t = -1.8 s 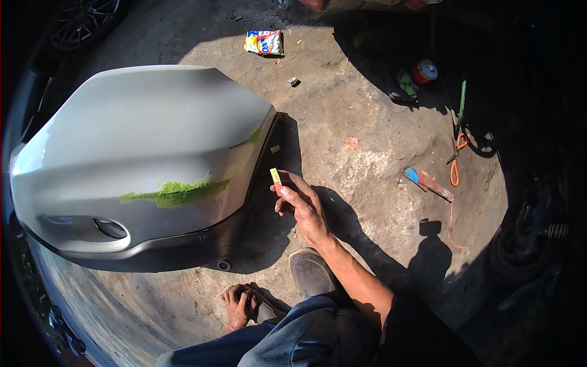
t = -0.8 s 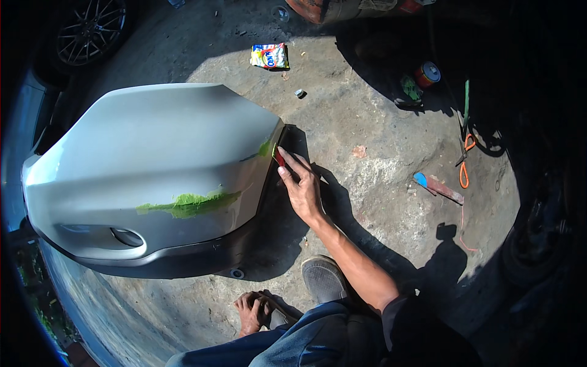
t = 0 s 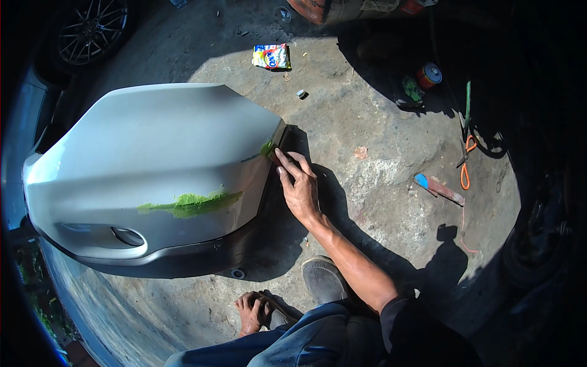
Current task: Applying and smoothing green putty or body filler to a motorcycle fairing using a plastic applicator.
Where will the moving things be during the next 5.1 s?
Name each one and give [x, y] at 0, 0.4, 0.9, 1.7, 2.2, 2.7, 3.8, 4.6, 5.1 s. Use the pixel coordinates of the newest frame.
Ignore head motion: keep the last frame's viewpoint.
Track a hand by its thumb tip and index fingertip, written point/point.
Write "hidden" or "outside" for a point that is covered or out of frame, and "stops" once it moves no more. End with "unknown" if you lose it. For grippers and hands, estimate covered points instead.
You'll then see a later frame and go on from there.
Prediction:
small red plastic putty applicator: [274, 156] [274, 149] [275, 149] [280, 144] [277, 154] [292, 149] [273, 151] [288, 148] [280, 150]
left hand: [267, 306]/[263, 300] [268, 306]/[263, 299] [268, 306]/[264, 300] [273, 302]/[269, 296] stops
right hand: [280, 167]/[278, 150] [279, 163]/[276, 145] [280, 162]/[278, 144] [279, 150]/[282, 143] [275, 154]/[278, 151] [294, 142]/[293, 146] [272, 142]/[282, 156] [286, 156]/[290, 146] [276, 164]/[283, 151]

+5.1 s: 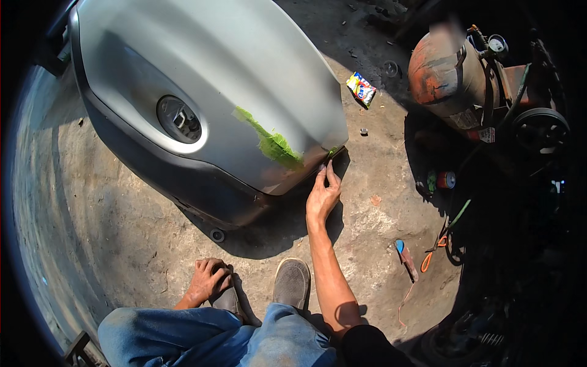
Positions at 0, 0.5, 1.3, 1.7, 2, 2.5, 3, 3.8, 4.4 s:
small red plastic putty applicator: [328, 159] [335, 161] [343, 162] [340, 156] [336, 156] [355, 163] [302, 234] [289, 231] [292, 226]
right hand: [321, 167]/[328, 161] [340, 161]/[336, 156] [355, 158]/[341, 162] [347, 149]/[341, 162] [342, 149]/[339, 160] [373, 168]/[356, 167] [315, 239]/[299, 231] [292, 243]/[287, 228] [290, 236]/[291, 223]

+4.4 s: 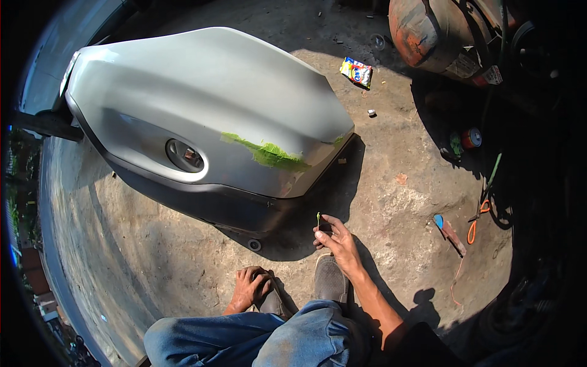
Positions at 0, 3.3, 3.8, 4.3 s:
small red plastic putty applicator: [318, 223] [263, 174] [265, 167] [316, 210]
right hand: [317, 233]/[318, 220] [253, 179]/[267, 169] [254, 172]/[270, 157] [335, 207]/[315, 203]

